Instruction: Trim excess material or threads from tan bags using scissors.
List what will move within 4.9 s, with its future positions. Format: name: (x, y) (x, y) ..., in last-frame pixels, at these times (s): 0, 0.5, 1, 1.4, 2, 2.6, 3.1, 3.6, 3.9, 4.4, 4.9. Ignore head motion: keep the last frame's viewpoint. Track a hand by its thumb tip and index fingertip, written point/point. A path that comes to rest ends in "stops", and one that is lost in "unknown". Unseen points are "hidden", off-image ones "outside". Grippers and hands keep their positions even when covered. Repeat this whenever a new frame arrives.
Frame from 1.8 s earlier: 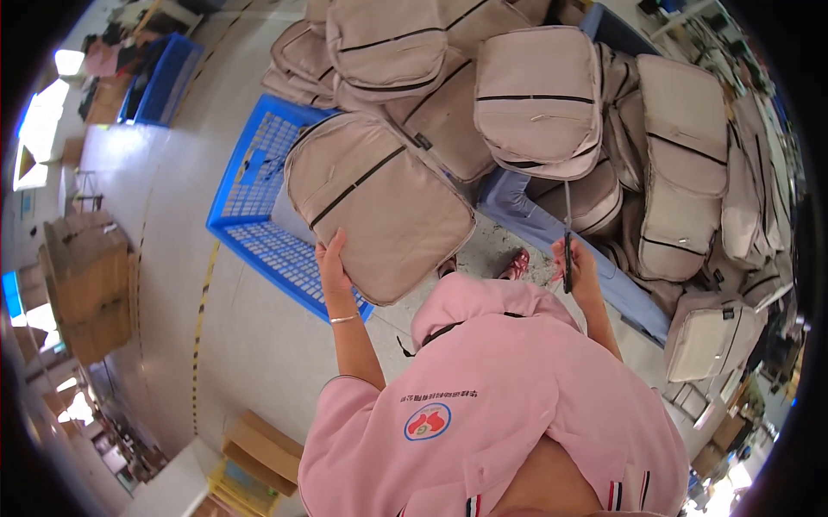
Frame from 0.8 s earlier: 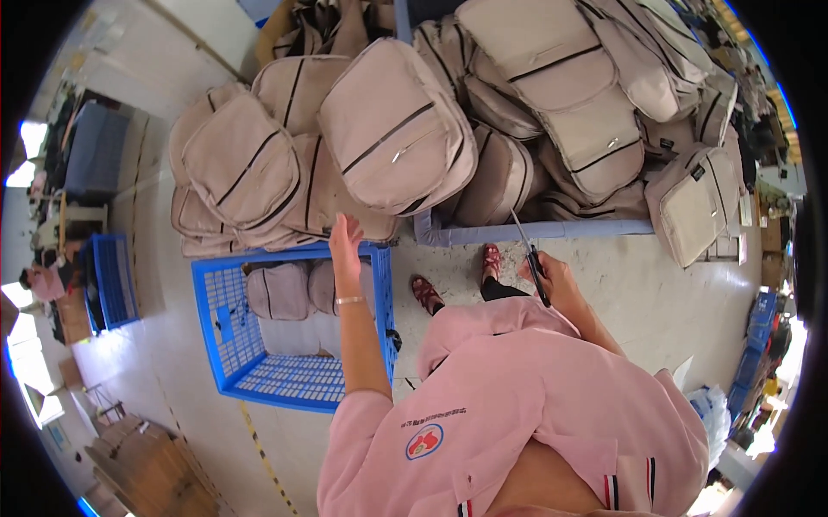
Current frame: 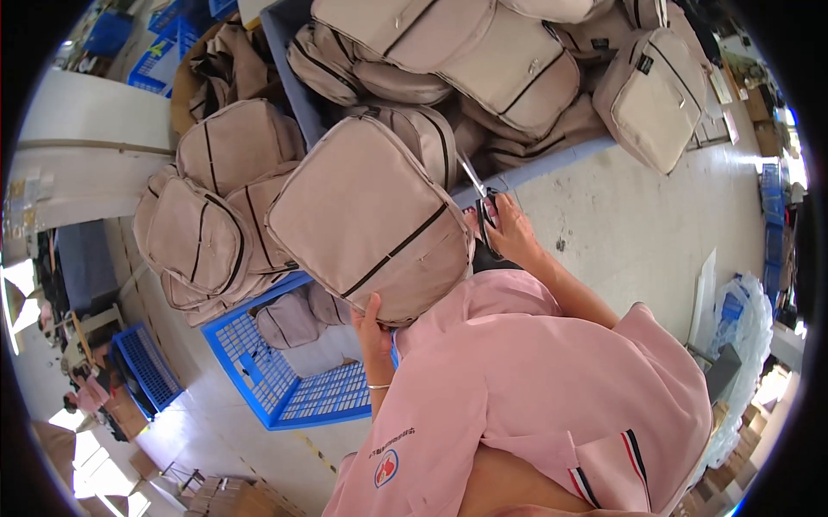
black-handled scissors: (483, 195) (453, 209) (456, 201) (524, 169) (468, 230) (442, 225) (450, 221) (461, 234) (480, 221) (499, 220) (554, 238)
tan bag with black zipper: (369, 220) (368, 222) (368, 219) (310, 230) (381, 242) (383, 244) (379, 245) (372, 259) (363, 294) (363, 294) (384, 252)
left hand: (378, 296)/(365, 284) (373, 298)/(360, 283) (369, 298)/(357, 285) (275, 343)/(263, 323) (362, 205)/(359, 193) (351, 208)/(345, 198) (348, 204)/(343, 193) (297, 237)/(295, 236) (259, 262)/(252, 250) (382, 271)/(374, 267) (440, 245)/(431, 240)
right hand: (473, 219)/(492, 209) (443, 232)/(473, 216) (448, 216)/(472, 214) (503, 179)/(506, 183) (463, 255)/(480, 223) (445, 250)/(466, 220) (453, 241)/(469, 223) (460, 252)/(473, 233) (463, 237)/(464, 241) (491, 231)/(491, 234) (544, 245)/(547, 253)

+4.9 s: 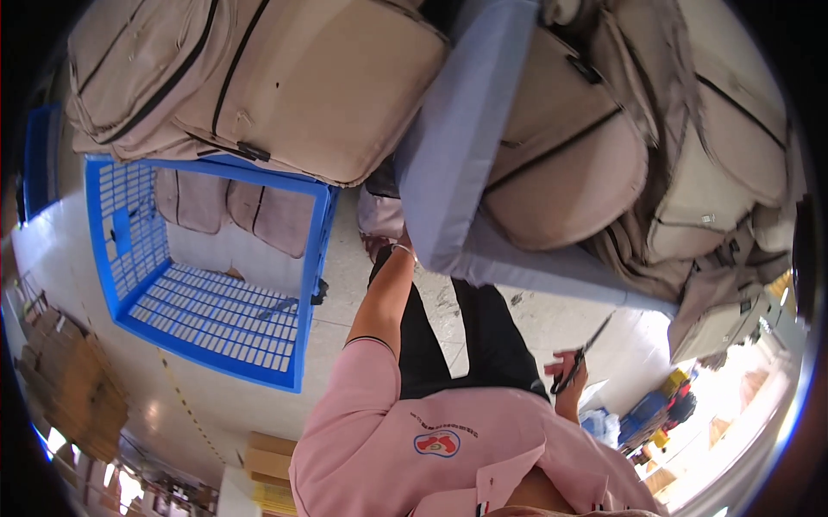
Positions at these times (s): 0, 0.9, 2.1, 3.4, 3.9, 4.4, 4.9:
black-handled scissors: (581, 353) (610, 319) (624, 265) (607, 230) (624, 265) (583, 290) (592, 302)
tan bag with black zipper: (380, 211) outside (636, 364) (548, 262) (460, 294) (137, 381) (185, 327)
left hand: (424, 225)/(418, 212) (359, 497)/(350, 493) (398, 299)/(346, 255) (396, 299)/(349, 261) (312, 328)/(313, 296) (137, 417)/(135, 395) (242, 286)/(251, 272)
right hand: (569, 353)/(559, 355) (595, 337)/(573, 328) (608, 300)/(627, 273) (600, 259)/(612, 249) (617, 273)/(601, 266) (576, 298)/(558, 285) (581, 321)/(585, 320)

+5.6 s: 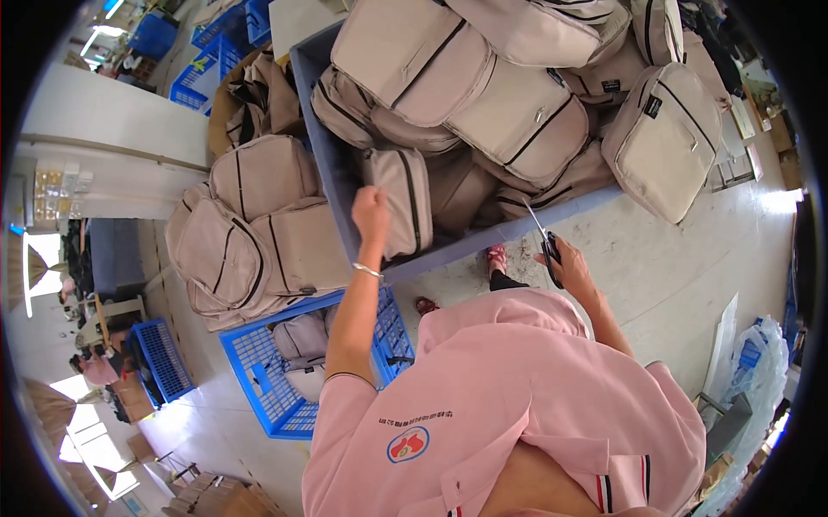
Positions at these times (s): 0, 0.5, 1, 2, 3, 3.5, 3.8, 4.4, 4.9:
black-handled scissors: (546, 240) (516, 228) (453, 263) (409, 238) (408, 234) (457, 193) (460, 233) (429, 239) (430, 239)
tan bag with black zipper: (397, 200) (267, 260) (358, 272) (356, 268) (345, 272) (280, 292) (360, 273) (369, 278) (369, 274)
left hand: (381, 190)/(377, 199) (235, 319)/(225, 333) (432, 325)/(422, 326) (427, 324)/(420, 320) (315, 339)/(323, 335) (220, 337)/(220, 330) (323, 224)/(322, 223) (353, 219)/(353, 220) (354, 218)/(352, 220)
right hand: (537, 257)/(557, 254) (505, 243)/(514, 248) (450, 285)/(469, 266) (413, 254)/(433, 244) (403, 255)/(425, 253) (440, 210)/(433, 206) (457, 246)/(467, 245) (431, 265)/(454, 237) (433, 261)/(454, 238)

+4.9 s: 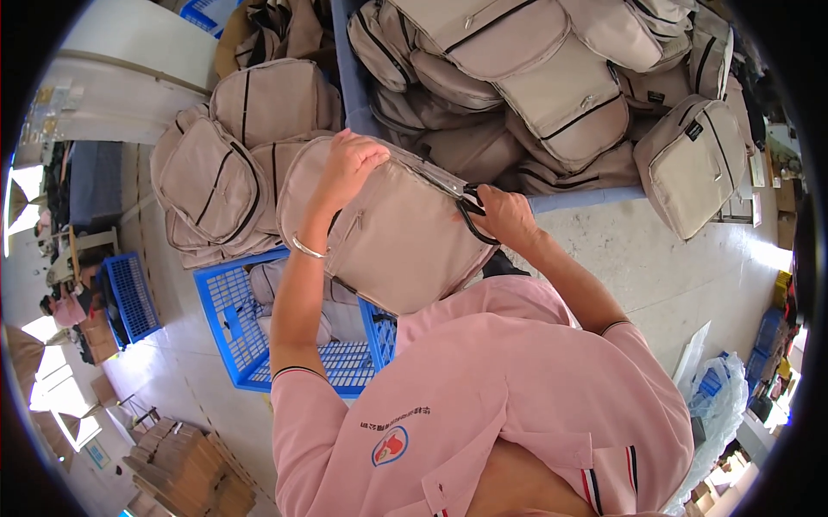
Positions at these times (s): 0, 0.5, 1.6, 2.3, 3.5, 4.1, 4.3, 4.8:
black-handled scissors: (461, 195) (455, 196) (502, 197) (474, 192) (447, 185) (450, 172) (460, 168) (466, 173)
tan bag with black zipper: (386, 222) (381, 223) (314, 270) (383, 211) (380, 211) (375, 218) (385, 212) (385, 214)
left hand: (386, 157)/(382, 159) (385, 159)/(384, 158) (251, 325)/(245, 308) (448, 289)/(447, 284) (447, 287)/(446, 283) (429, 288)/(430, 284) (355, 305)/(364, 297) (347, 273)/(349, 267)
right hand: (460, 219)/(486, 199) (450, 217)/(477, 203) (485, 218)/(494, 218) (469, 215)/(498, 192) (441, 203)/(469, 190) (440, 188)/(464, 181) (445, 185)/(467, 181) (449, 190)/(473, 192)

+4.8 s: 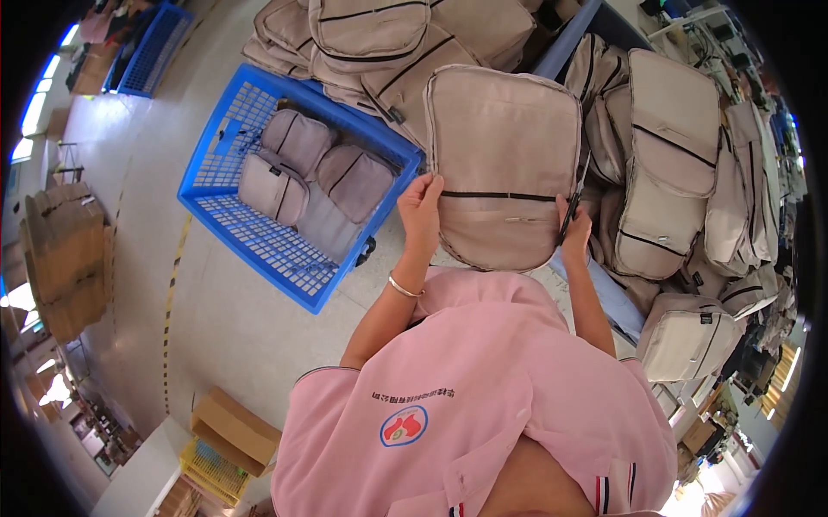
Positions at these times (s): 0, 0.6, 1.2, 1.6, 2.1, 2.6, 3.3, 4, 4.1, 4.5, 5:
black-handled scissors: (574, 202) (643, 234) (580, 237) (575, 217) (568, 218) (567, 221) (494, 188) (561, 247) (573, 254) (606, 298) (647, 290)
tan bag with black zipper: (505, 168) (599, 115) (563, 194) (569, 192) (562, 183) (523, 173) (340, 192) (362, 208) stops
tan bag with black zipper: (758, 178) (758, 178) (758, 178) (758, 178) (758, 178) (758, 178) (758, 178) (758, 178) (758, 178) (770, 199) (652, 139)
left hand: (438, 179)/(442, 176) (488, 131)/(494, 119) (558, 161)/(558, 163) (560, 160)/(559, 162) (556, 158)/(558, 159) (470, 136)/(440, 104) (317, 240)/(317, 234) (461, 139)/(460, 152) (541, 128)/(536, 145) (761, 189)/(749, 184) (577, 96)/(577, 92)
right hand: (556, 200)/(562, 217) (629, 220)/(625, 221) (566, 250)/(590, 248) (566, 234)/(589, 231) (558, 234)/(580, 236) (562, 231)/(578, 237) (477, 206)/(503, 206) (548, 258)/(563, 271) (562, 262)/(573, 276) (597, 303)/(598, 314) (645, 283)/(626, 281)

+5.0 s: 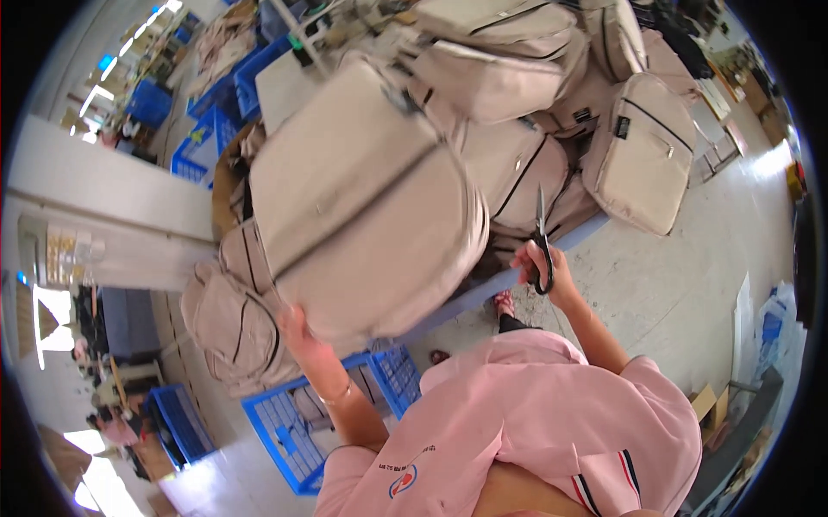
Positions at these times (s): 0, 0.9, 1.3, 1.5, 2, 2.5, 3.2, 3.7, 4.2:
black-handled scissors: (541, 238) (432, 312) (378, 315) (404, 309) (451, 297) (421, 293) (423, 296) (419, 290) (445, 290)
tan bag with black zipper: (369, 207) (367, 354) (362, 373) (352, 366) (380, 330) (380, 329) (379, 330) (379, 329) (340, 347)
left hand: (303, 302)/(303, 295) (387, 395)/(385, 390) (401, 404)/(399, 410) (394, 406)/(390, 408) (400, 391)/(394, 385) (398, 390)/(395, 383) (399, 388)/(393, 381) (399, 390)/(394, 382) (325, 409)/(323, 405)
right hand: (528, 244)/(521, 261) (424, 337)/(444, 327) (388, 331)/(394, 321) (411, 334)/(412, 329) (448, 318)/(466, 312) (423, 317)/(448, 293) (419, 313)/(446, 294) (421, 309)/(444, 297) (433, 298)/(450, 308)

